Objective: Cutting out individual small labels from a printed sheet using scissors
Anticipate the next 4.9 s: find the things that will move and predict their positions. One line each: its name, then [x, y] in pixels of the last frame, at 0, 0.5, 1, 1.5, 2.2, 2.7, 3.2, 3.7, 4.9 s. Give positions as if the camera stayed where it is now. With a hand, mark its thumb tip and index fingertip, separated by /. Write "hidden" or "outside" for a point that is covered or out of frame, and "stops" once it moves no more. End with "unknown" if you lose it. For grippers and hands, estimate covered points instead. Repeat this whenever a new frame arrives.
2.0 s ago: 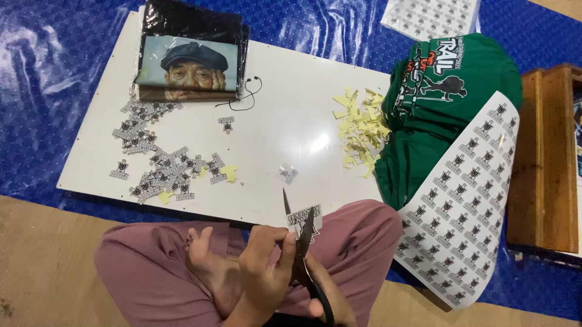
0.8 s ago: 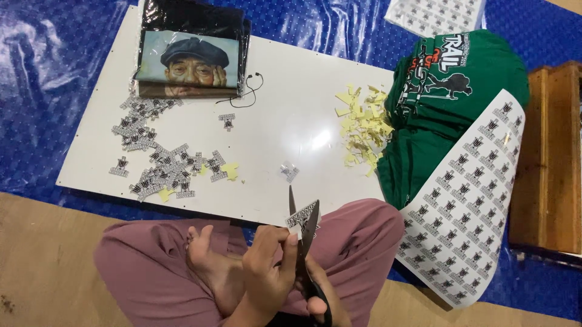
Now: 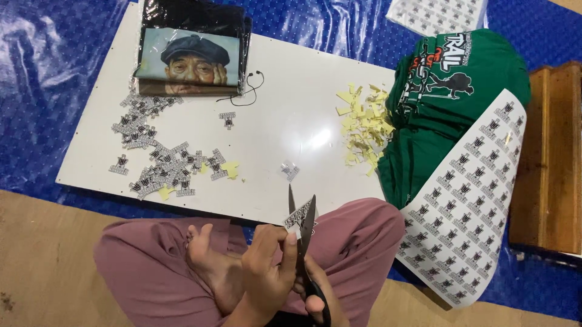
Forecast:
black-handled scissors: [301, 255] [300, 255] [301, 257] [300, 256] [301, 258] [303, 259] [305, 259] [304, 259] [352, 216]
small printed label: [302, 219] [302, 220] [304, 222] [304, 224] [307, 228] [309, 230] stops
right hand: [320, 303]/[288, 240] [321, 304]/[278, 244] [325, 308]/[276, 253] [321, 301]/[282, 257] [330, 310]/[283, 253] [323, 300]/[296, 256] [327, 298]/[294, 253] [324, 300]/[286, 265] [320, 241]/[331, 225]

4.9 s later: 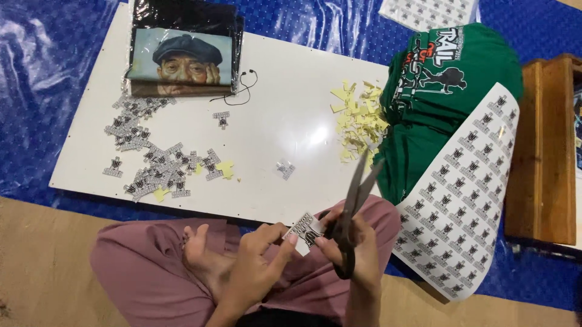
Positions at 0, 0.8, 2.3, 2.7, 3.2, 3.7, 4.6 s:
black-handled scissors: [347, 213] [300, 250] [306, 255] [306, 256] [306, 256] [300, 259] [366, 214]
small printed label: [306, 233] [279, 214] [303, 234] [303, 233] [303, 233] [295, 227] [310, 228]
left hand: [294, 237]/[289, 251] [266, 224]/[265, 244] [294, 245]/[287, 260] [295, 246]/[287, 262] [295, 246]/[288, 260] [281, 239]/[281, 251] [296, 236]/[293, 233]
right hand: [317, 239]/[327, 223] [306, 295]/[290, 232] [324, 311]/[287, 248] [321, 305]/[292, 240] [326, 307]/[289, 243] [320, 303]/[309, 254] [327, 230]/[347, 210]

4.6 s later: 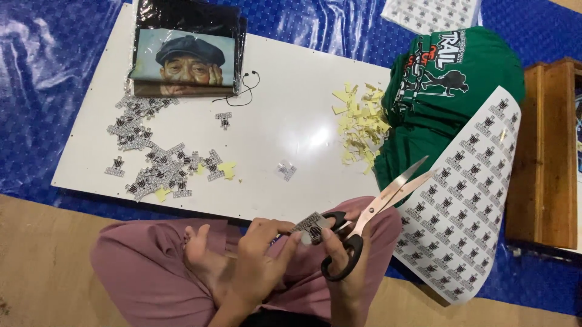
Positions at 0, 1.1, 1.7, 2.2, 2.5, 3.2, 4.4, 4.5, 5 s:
black-handled scissors: [367, 214] [300, 248] [301, 248] [306, 250] [306, 252] [302, 252] stops
small printed label: [312, 228] [301, 224] [302, 224] [304, 224] [307, 226] [302, 228] [299, 226] stops
left hand: [298, 235]/[295, 232] [287, 228]/[287, 231] [290, 230]/[290, 235] [295, 233]/[295, 236] [294, 236]/[292, 240] [289, 236]/[285, 239] [287, 233]/[282, 243] stops
right hand: [329, 230]/[349, 210] [306, 299]/[287, 229] [322, 296]/[289, 224] [326, 295]/[289, 227] [331, 298]/[294, 236] [334, 289]/[295, 235] [329, 288]/[277, 258] stops

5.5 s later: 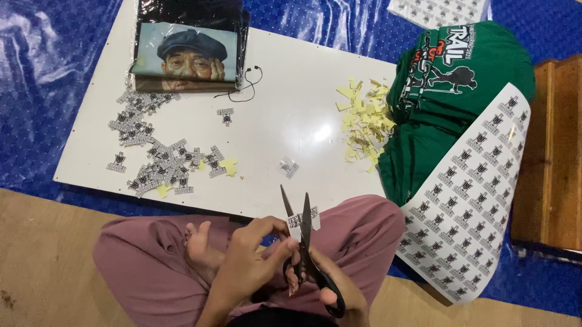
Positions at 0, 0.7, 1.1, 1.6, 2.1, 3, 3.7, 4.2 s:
black-handled scissors: [303, 248] [299, 248] [298, 248] [298, 247] [299, 247] [301, 249] [346, 205] [338, 180]
small printed label: [303, 223] [300, 224] [298, 224] [296, 224] [299, 225] [302, 227] [292, 197] [300, 187]
left hand: [294, 240]/[287, 238] [291, 230]/[282, 244] [289, 232]/[284, 245] [290, 232]/[282, 247] [292, 233]/[284, 249] [290, 234]/[283, 239] [289, 210]/[282, 219] [298, 201]/[294, 209]
right hand: [335, 292]/[292, 240] [327, 287]/[285, 261] [325, 287]/[285, 264] [326, 293]/[284, 265] [324, 286]/[285, 265] [326, 292]/[290, 265] [310, 222]/[329, 209] [306, 196]/[324, 186]

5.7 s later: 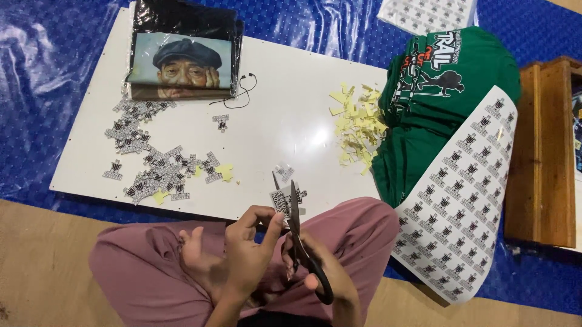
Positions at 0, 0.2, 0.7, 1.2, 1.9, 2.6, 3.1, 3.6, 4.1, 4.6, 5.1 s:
left hand: [281, 215]/[279, 221] [280, 215]/[278, 224] [281, 217]/[278, 226] [281, 221]/[279, 227] [284, 223]/[280, 229] [283, 222]/[279, 229] [287, 223]/[284, 231] stops
right hand: [310, 280]/[286, 253] [311, 279]/[286, 254] [312, 284]/[286, 256] [320, 283]/[279, 223] [320, 288]/[281, 255] [316, 281]/[284, 255] [329, 285]/[293, 229] [320, 282]/[279, 234] [319, 285]/[280, 250] [317, 283]/[278, 249] [325, 284]/[279, 253]

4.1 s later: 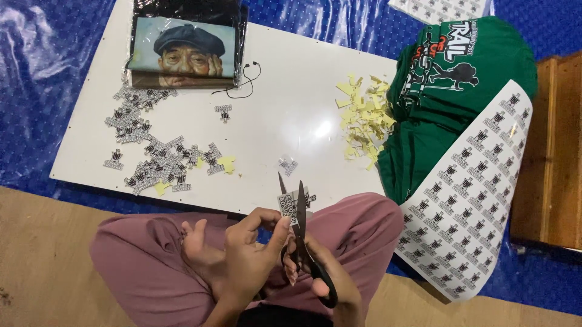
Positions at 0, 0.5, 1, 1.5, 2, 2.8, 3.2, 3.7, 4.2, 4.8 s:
black-handled scissors: [300, 238] [300, 237] [300, 236] [300, 236] [300, 236] [301, 240] [349, 205] [343, 204] [369, 211] [351, 198]
small printed label: [296, 203] [293, 204] [295, 206] [295, 203] [297, 203] [298, 206] [290, 200] [291, 208] [230, 186] [263, 202]
left hand: [286, 218]/[283, 228] [286, 220]/[283, 228] [289, 220]/[286, 231] [289, 221]/[286, 231] [290, 221]/[288, 232] [290, 221]/[288, 232] [282, 213]/[279, 223] [284, 211]/[279, 232] [220, 193]/[232, 201] [256, 210]/[256, 233]
right hand: [322, 286]/[282, 247] [320, 284]/[280, 246] [328, 285]/[280, 249] [322, 281]/[279, 246] [324, 279]/[279, 239] [330, 288]/[280, 231] [312, 224]/[329, 208] [300, 219]/[322, 210] [326, 222]/[350, 211] [312, 210]/[331, 199]

